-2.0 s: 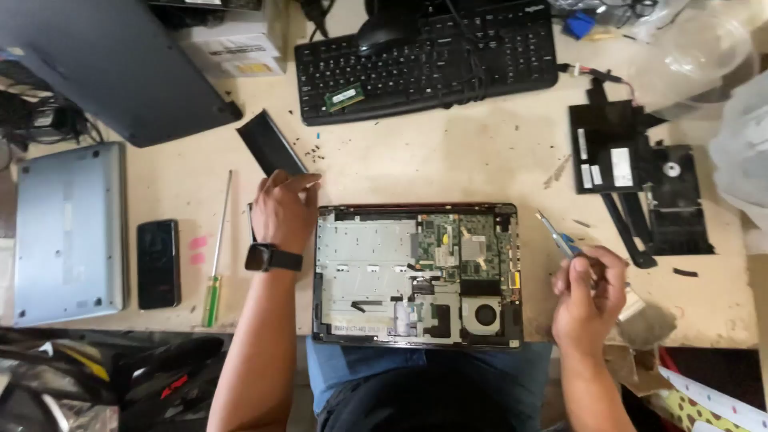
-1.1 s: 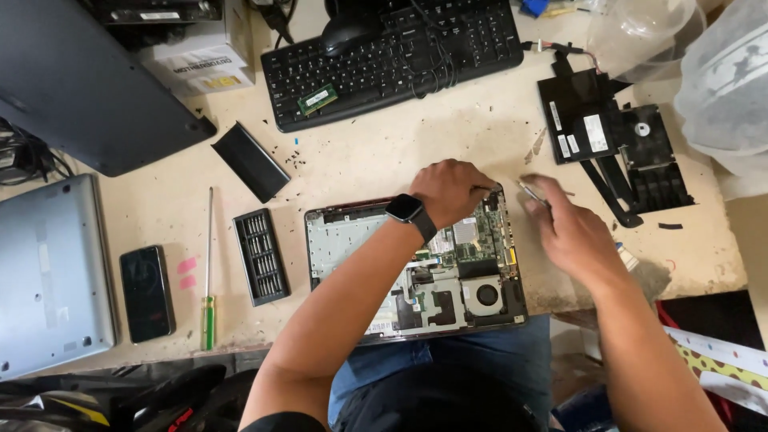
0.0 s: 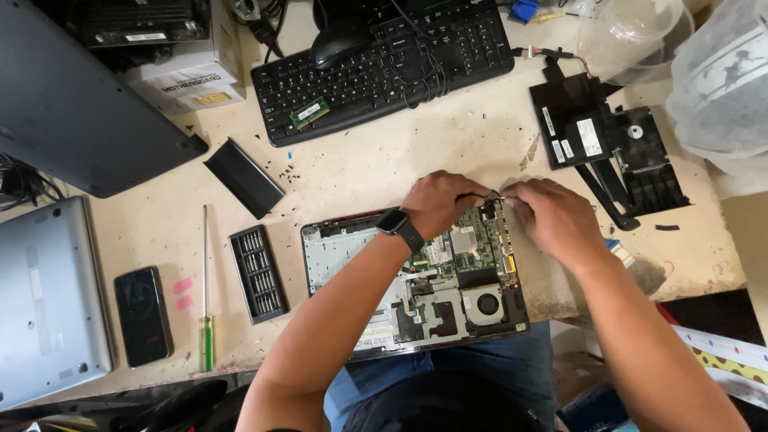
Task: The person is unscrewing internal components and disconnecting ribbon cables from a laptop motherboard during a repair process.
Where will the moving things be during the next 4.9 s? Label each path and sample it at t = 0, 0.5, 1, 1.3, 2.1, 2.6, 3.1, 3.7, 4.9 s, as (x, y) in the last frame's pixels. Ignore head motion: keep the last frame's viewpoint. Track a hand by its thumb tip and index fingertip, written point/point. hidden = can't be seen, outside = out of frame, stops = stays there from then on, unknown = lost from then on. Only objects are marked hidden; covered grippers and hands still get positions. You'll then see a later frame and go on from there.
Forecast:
left hand: (482, 195)/(487, 191) (480, 195)/(486, 193) (483, 199)/(485, 194) (480, 198)/(484, 191) (483, 198)/(486, 192) (484, 199)/(487, 196) (489, 198)/(484, 200) (488, 191)/(473, 209) (491, 203)/(483, 204)

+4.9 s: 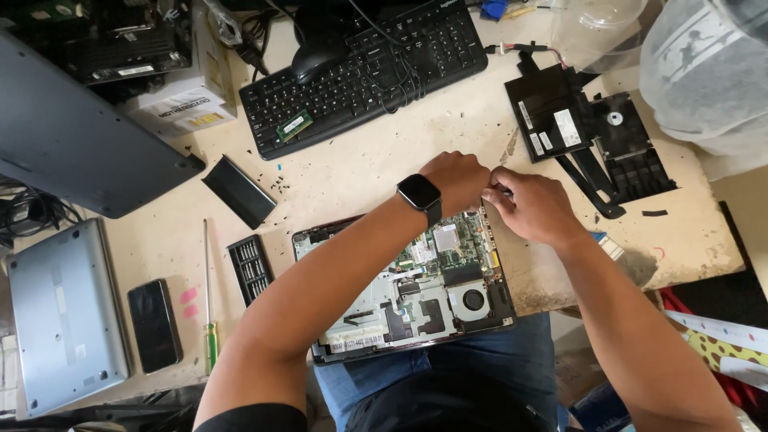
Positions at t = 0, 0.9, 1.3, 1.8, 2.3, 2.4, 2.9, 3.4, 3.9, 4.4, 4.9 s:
thin black laptop cable: hidden (467, 193) (464, 196) (464, 196) (463, 196) hidden hidden hidden hidden (456, 190) (444, 192)
left hand: (475, 198)/(468, 199) (459, 192)/(465, 192) (465, 198)/(465, 198) (464, 194)/(465, 198) (460, 195)/(464, 195) (460, 194)/(463, 194) (463, 195)/(465, 194) (463, 194)/(466, 196) (461, 192)/(463, 195) (462, 192)/(466, 188) (458, 201)/(457, 188)
right hand: (492, 195)/(493, 190) (487, 198)/(487, 190) (484, 198)/(486, 191) (484, 197)/(488, 192) (484, 195)/(487, 193) (484, 196)/(488, 192) (481, 194)/(485, 192) (480, 194)/(485, 191) (482, 195)/(486, 191) (480, 196)/(482, 190) (478, 195)/(476, 189)

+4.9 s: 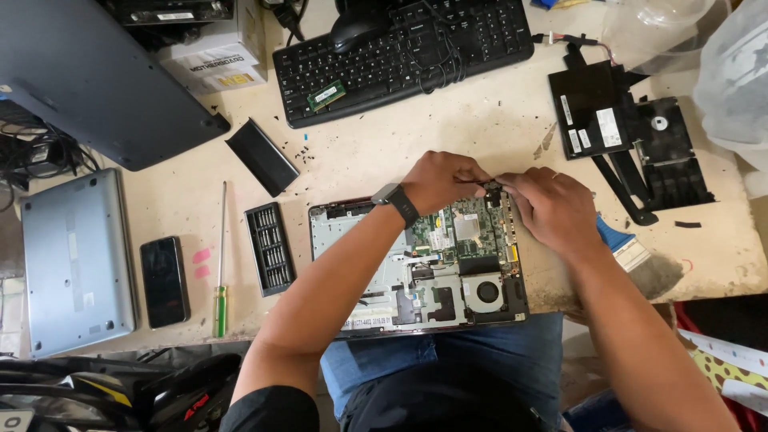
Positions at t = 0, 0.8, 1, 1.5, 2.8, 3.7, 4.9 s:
slim silver precision screwdriver: hidden (543, 181) (546, 183) (547, 188) hidden (524, 193) hidden
left hand: (485, 192)/(485, 179) (486, 191)/(486, 182) (486, 189)/(486, 182) (481, 186)/(486, 187) (490, 184)/(490, 180) (489, 186)/(489, 181) (450, 177)/(458, 167)
right hand: (508, 188)/(505, 181) (507, 187)/(502, 183) (504, 187)/(504, 183) (516, 180)/(504, 184) (508, 188)/(506, 183) (510, 194)/(507, 184) (526, 190)/(532, 190)

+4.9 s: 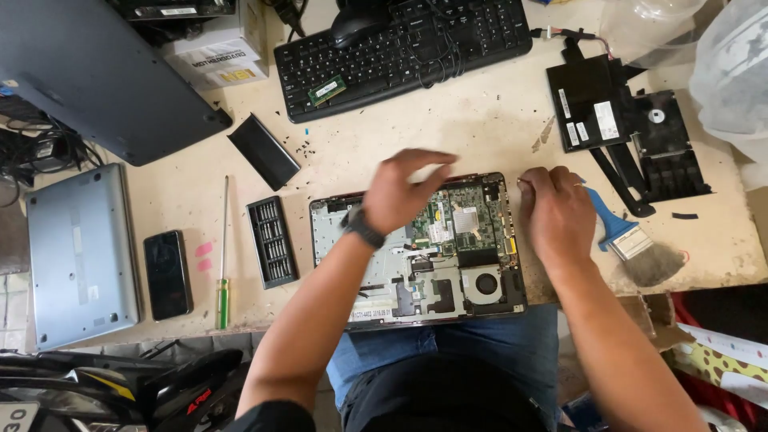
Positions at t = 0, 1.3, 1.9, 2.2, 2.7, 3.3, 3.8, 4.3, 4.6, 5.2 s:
left hand: (450, 169)/(458, 159) (346, 284)/(351, 251) (348, 282)/(353, 254) (348, 282)/(354, 255) (348, 281)/(355, 257) (348, 281)/(356, 257) (348, 282)/(356, 259) (348, 282)/(357, 259) (347, 280)/(356, 255) (340, 284)/(351, 256)
right hand: (525, 183)/(532, 184) (533, 192)/(531, 188) (545, 201)/(531, 197) (541, 200)/(530, 196) (538, 198)/(529, 195) (535, 197)/(530, 197) (533, 196)/(529, 196) (531, 197)/(528, 196) (538, 193)/(530, 196) (525, 198)/(522, 202)

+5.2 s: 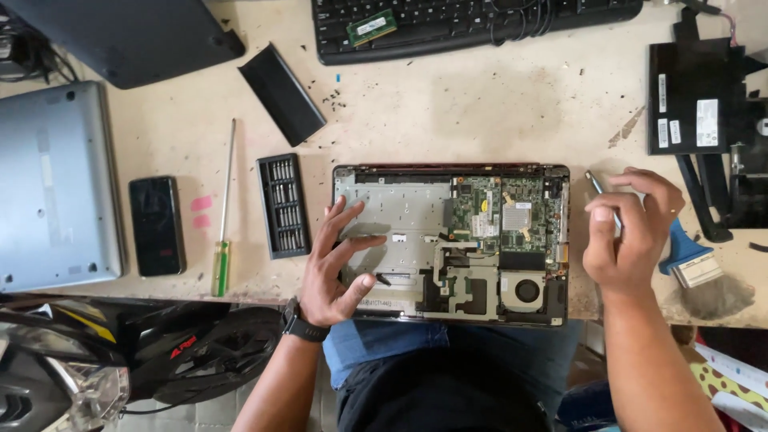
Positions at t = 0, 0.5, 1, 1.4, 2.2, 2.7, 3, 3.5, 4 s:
thin black laptop cable: (510, 172) (510, 172) (510, 172) (510, 172) (483, 173) stops
left hand: (371, 278)/(382, 242) (370, 279)/(382, 243) (373, 278)/(378, 236) (407, 248)/(405, 228) (451, 188)/(463, 186) (439, 176)/(457, 187) (435, 178)/(464, 183) (441, 169)/(463, 182) (438, 174)/(469, 180)
right hand: (605, 205)/(592, 206) (593, 205)/(586, 206) (590, 200)/(589, 197) (587, 198)/(586, 197) stops

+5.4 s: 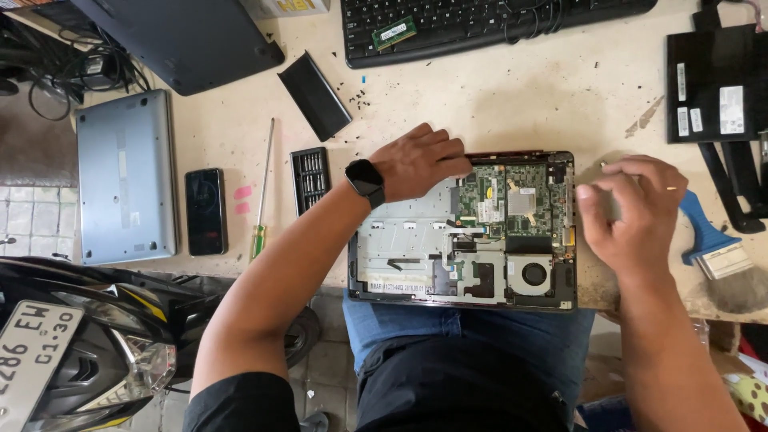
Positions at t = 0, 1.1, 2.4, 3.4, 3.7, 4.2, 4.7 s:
thin black laptop cable: (480, 161) (462, 161) (445, 164) (463, 167) stops
left hand: (440, 161)/(467, 169) (446, 169)/(449, 175) (452, 172)/(458, 165) (445, 152)/(460, 175) (449, 163)/(460, 170) (450, 153)/(455, 173) (449, 155)/(458, 174)
right hand: (585, 184)/(595, 184) (559, 188)/(562, 180) (563, 185)/(564, 182) stops

